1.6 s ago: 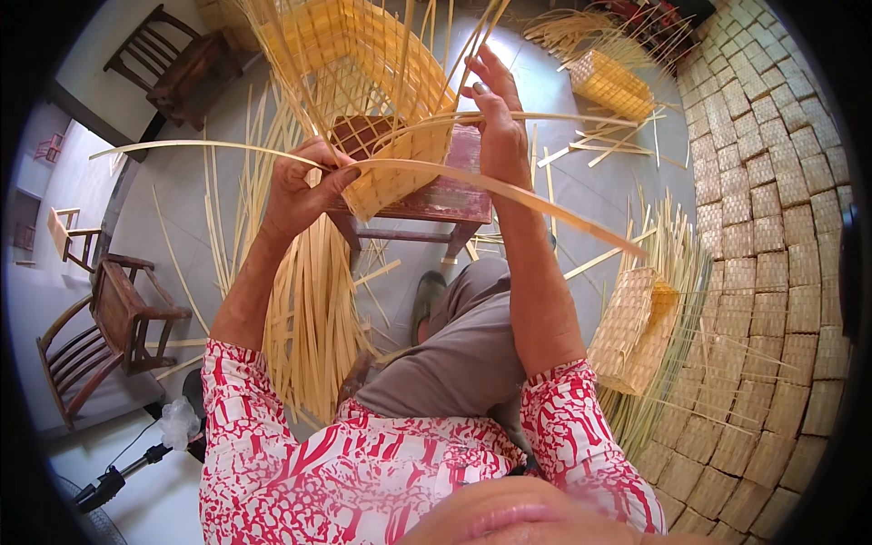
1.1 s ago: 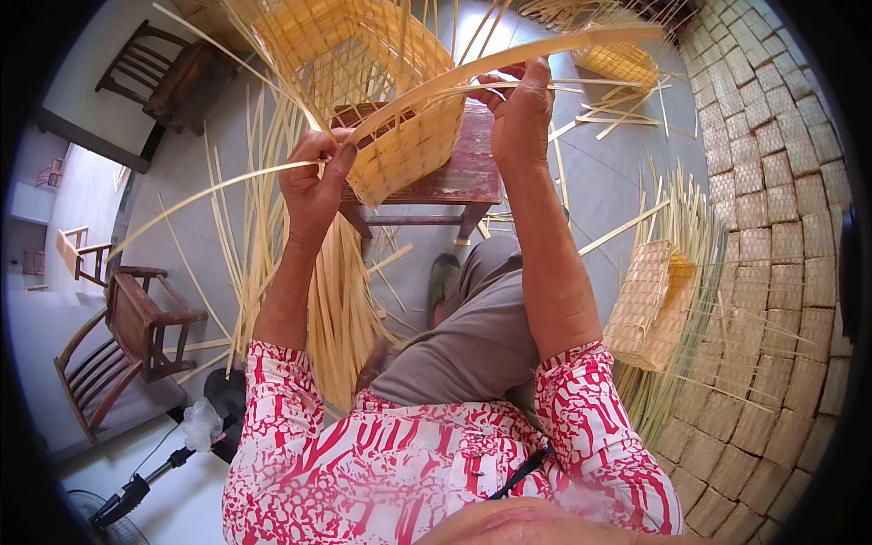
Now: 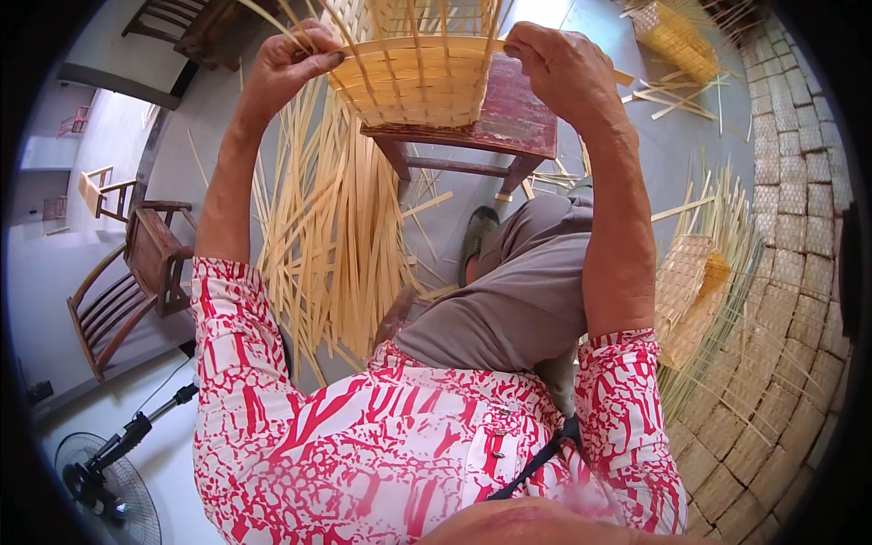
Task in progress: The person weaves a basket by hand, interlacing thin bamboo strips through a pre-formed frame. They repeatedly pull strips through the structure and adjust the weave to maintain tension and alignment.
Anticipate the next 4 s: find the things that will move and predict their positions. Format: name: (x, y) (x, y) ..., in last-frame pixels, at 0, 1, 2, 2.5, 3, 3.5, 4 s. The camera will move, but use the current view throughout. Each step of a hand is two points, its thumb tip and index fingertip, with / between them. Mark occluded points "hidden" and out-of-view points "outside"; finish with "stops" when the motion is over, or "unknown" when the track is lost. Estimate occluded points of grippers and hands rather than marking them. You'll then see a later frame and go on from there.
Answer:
unfinished bamboo basket with upright spokes: (414, 54) (430, 66) (456, 57) (453, 82) (452, 84) (451, 94) (458, 120)
wide flat bamboo strip: (473, 45) (484, 72) (490, 70) (480, 73) (469, 68) (469, 79) (455, 111)
left hand: (337, 58)/(339, 55) (341, 28)/(362, 25) (420, 60)/(425, 35) (463, 73)/(466, 66) (452, 64)/(457, 61) (455, 83)/(453, 77) (439, 116)/(445, 107)
right hand: (517, 48)/(517, 45) (500, 74)/(509, 78) (502, 75)/(509, 74) (489, 82)/(492, 71) (478, 74)/(478, 69) (485, 94)/(485, 81) (474, 102)/(495, 94)

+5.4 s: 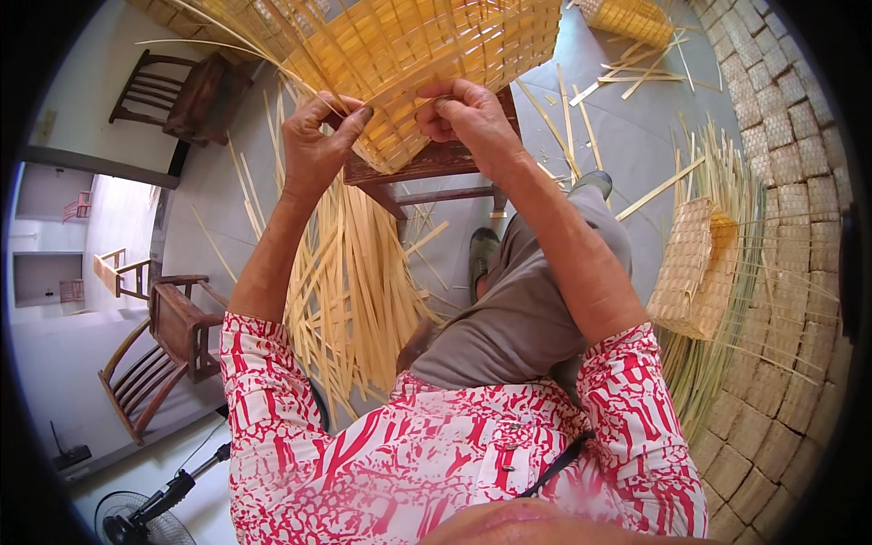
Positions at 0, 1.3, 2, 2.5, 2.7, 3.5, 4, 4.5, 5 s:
unfinished bamboo basket with upright spokes: (416, 61) (450, 52) (454, 54) (461, 56) (462, 58) (463, 65) (449, 68) (424, 61) (429, 64)
wide flat bamboo strip: (409, 84) (416, 58) (411, 35) (442, 48) (436, 45) (433, 53) (402, 64) (366, 76) (386, 82)
left hand: (368, 109)/(363, 112) (378, 95)/(383, 79) (383, 89)/(396, 73) (379, 83)/(391, 69) (377, 80)/(386, 67) (367, 81)/(380, 64) (349, 94)/(353, 76) (293, 112)/(287, 87) (286, 94)/(287, 90)
right hand: (442, 101)/(427, 98) (438, 65)/(429, 60) (449, 23)/(461, 18) (505, 28)/(492, 18) (489, 28)/(482, 15) (477, 37)/(488, 41) (457, 57)/(446, 46) (519, 57)/(514, 41) (425, 157)/(418, 157)

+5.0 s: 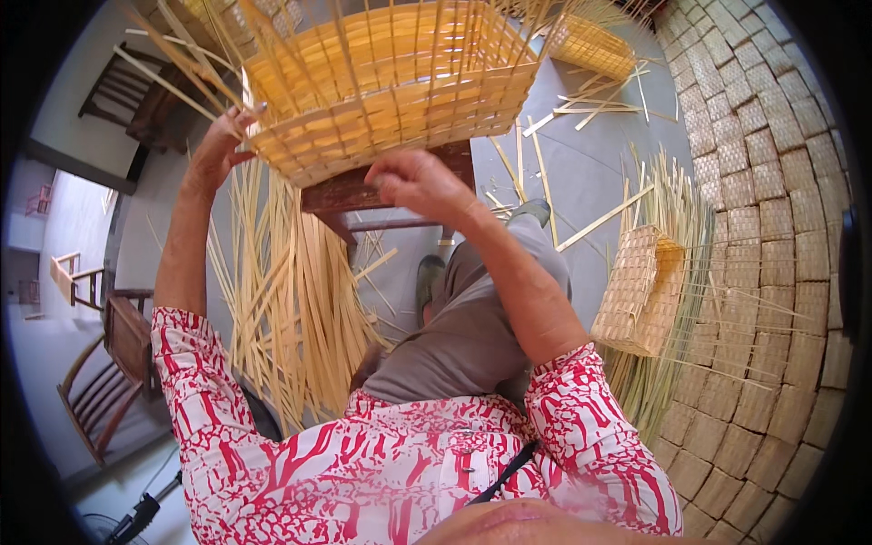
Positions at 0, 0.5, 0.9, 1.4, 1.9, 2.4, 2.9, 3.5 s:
unfinished bamboo basket with upright spokes: (388, 93) (335, 91) (462, 15) (509, 26) (509, 26) (509, 26) (509, 26) hidden
tightly woven rectangular bamboo basket: (640, 292) (640, 292) (640, 292) (640, 292) (644, 290) (629, 292) (641, 219) (525, 94)
left hand: (255, 108)/(256, 105) (226, 158)/(246, 157) (419, 64)/(423, 51) (406, 174)/(414, 142) (398, 176)/(403, 143) (390, 182)/(394, 145) (411, 181)/(407, 147) (409, 192)/(404, 157)
right hand: (378, 179)/(372, 179) (357, 220)/(354, 217) (367, 222)/(369, 220) (396, 193)/(395, 177) (630, 322)/(642, 318) (613, 332)/(624, 331) (679, 211)/(677, 223) (580, 90)/(590, 98)

